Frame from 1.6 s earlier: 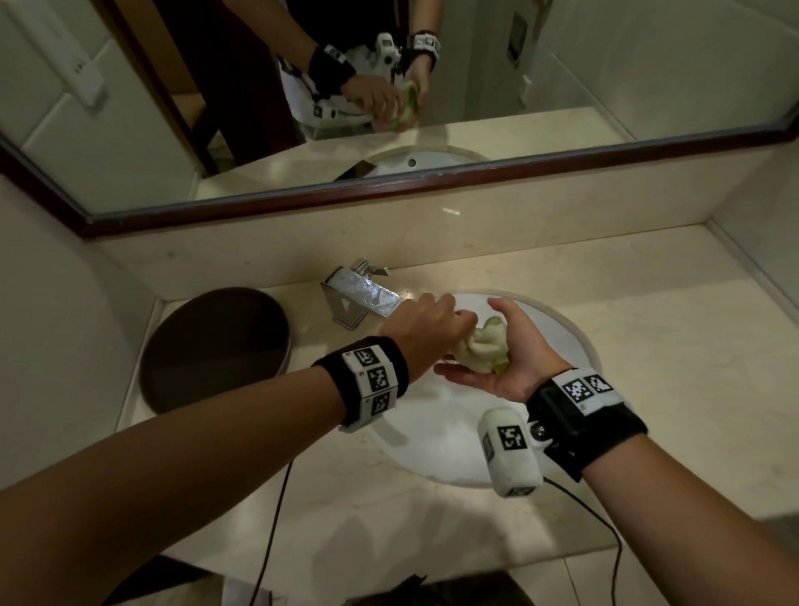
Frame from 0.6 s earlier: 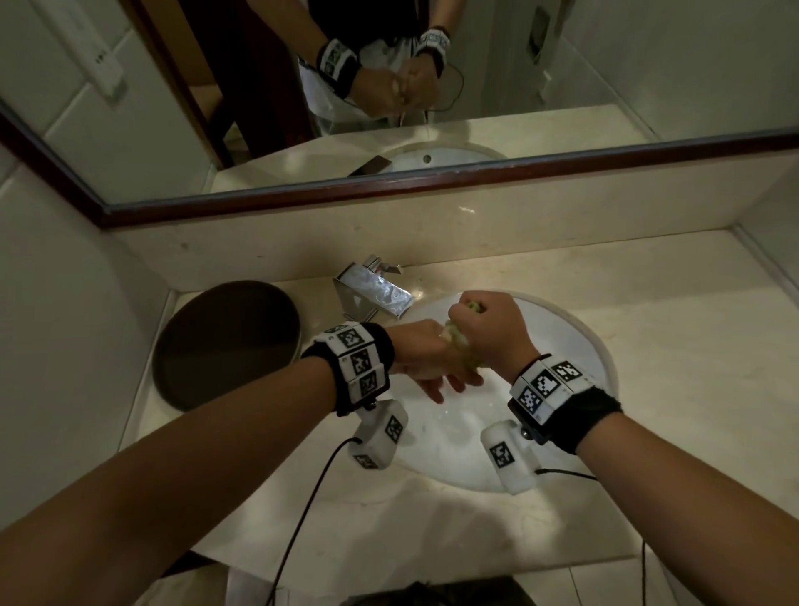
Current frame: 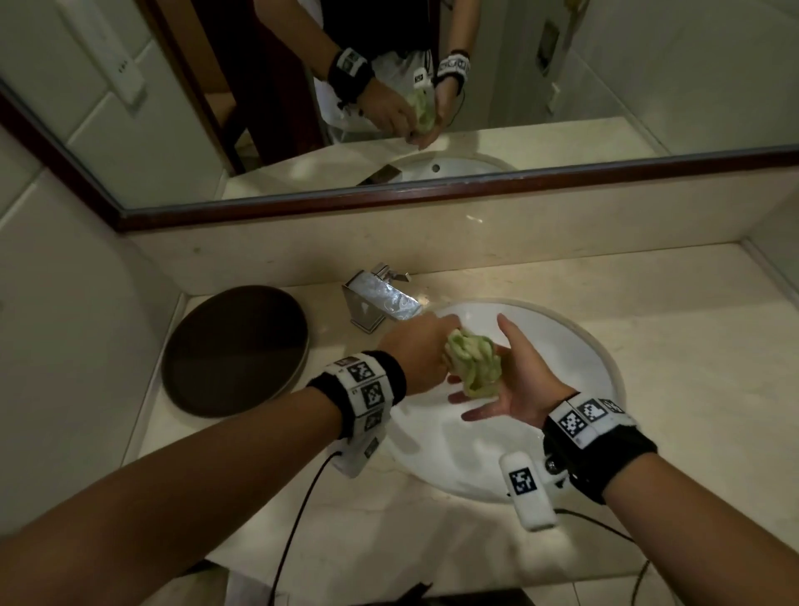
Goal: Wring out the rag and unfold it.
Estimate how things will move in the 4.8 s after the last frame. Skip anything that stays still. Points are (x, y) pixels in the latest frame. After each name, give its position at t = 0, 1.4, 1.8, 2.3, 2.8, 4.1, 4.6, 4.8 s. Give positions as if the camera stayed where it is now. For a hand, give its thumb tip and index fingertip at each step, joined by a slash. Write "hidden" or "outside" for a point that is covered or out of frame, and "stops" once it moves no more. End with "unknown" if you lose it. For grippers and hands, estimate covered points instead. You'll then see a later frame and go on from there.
white rag with green trim: (472, 361) hidden hidden (418, 350) (343, 362) (239, 395) (252, 431) (250, 391)
left hand: (443, 350)/(454, 340) (486, 320)/(483, 319) (481, 351)/(468, 337) (408, 347)/(411, 333) (309, 319)/(300, 336) (198, 330)/(157, 338) (205, 392)/(218, 374) (186, 353)/(196, 340)
right hand: (494, 319)/(450, 355) (470, 267)/(482, 278) (465, 284)/(480, 294) (424, 350)/(414, 335) (374, 363)/(371, 348) (318, 319)/(327, 342) (342, 403)/(340, 398) (358, 358)/(360, 360)

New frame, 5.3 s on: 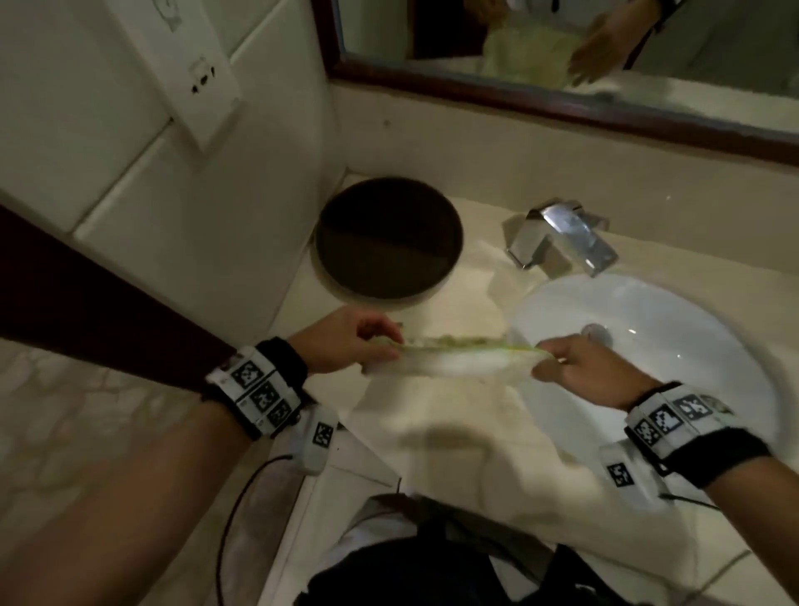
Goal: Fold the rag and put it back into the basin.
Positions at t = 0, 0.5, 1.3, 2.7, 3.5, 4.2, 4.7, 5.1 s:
white rag with green trim: (456, 360) (436, 384) (447, 368) (453, 364) (452, 368) (455, 363) (447, 363) (440, 364)
left hand: (394, 354)/(398, 344) (371, 360)/(387, 350) (374, 343)/(387, 342) (388, 383)/(375, 364) (388, 351)/(368, 348) (413, 353)/(406, 338) (426, 371)/(401, 347) (395, 367)/(368, 361)
right hand: (533, 373)/(530, 377) (496, 369)/(497, 373) (505, 354)/(508, 350) (526, 401)/(529, 411) (518, 373)/(524, 388) (511, 361)/(518, 347) (446, 394)/(461, 360) (454, 395)/(463, 363)

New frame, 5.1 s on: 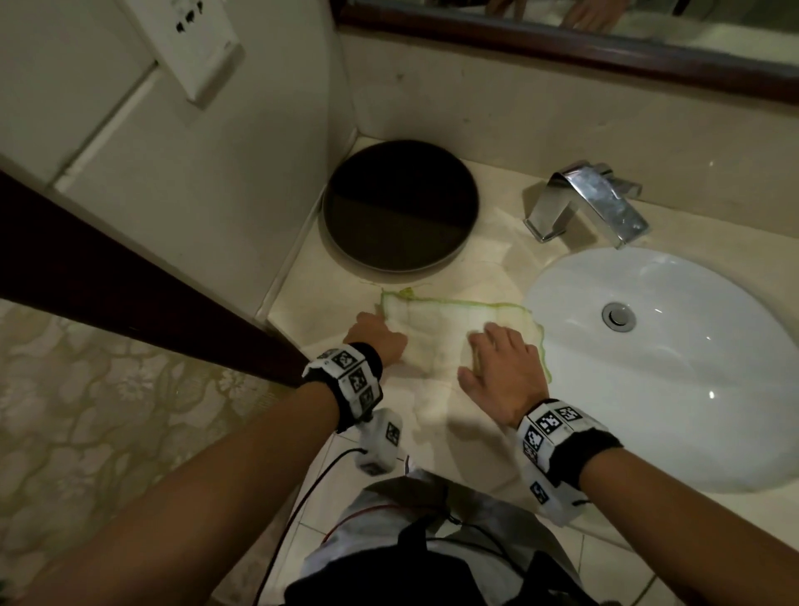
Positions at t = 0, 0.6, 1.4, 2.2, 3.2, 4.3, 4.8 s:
white rag with green trim: (449, 337) (407, 334) (466, 331) (447, 335) (407, 239) (401, 200) (402, 202)
left hand: (403, 339)/(376, 332) (351, 335)/(339, 336) (489, 344)/(479, 363) (428, 324)/(416, 296) (387, 233)/(385, 227) (394, 225)/(391, 192) (390, 228)/(389, 201)
right hand: (462, 369)/(473, 337) (423, 380)/(420, 350) (519, 358)/(502, 352) (475, 335)/(488, 315) (427, 243)/(431, 225) (412, 225)/(414, 201) (411, 225)/(413, 199)

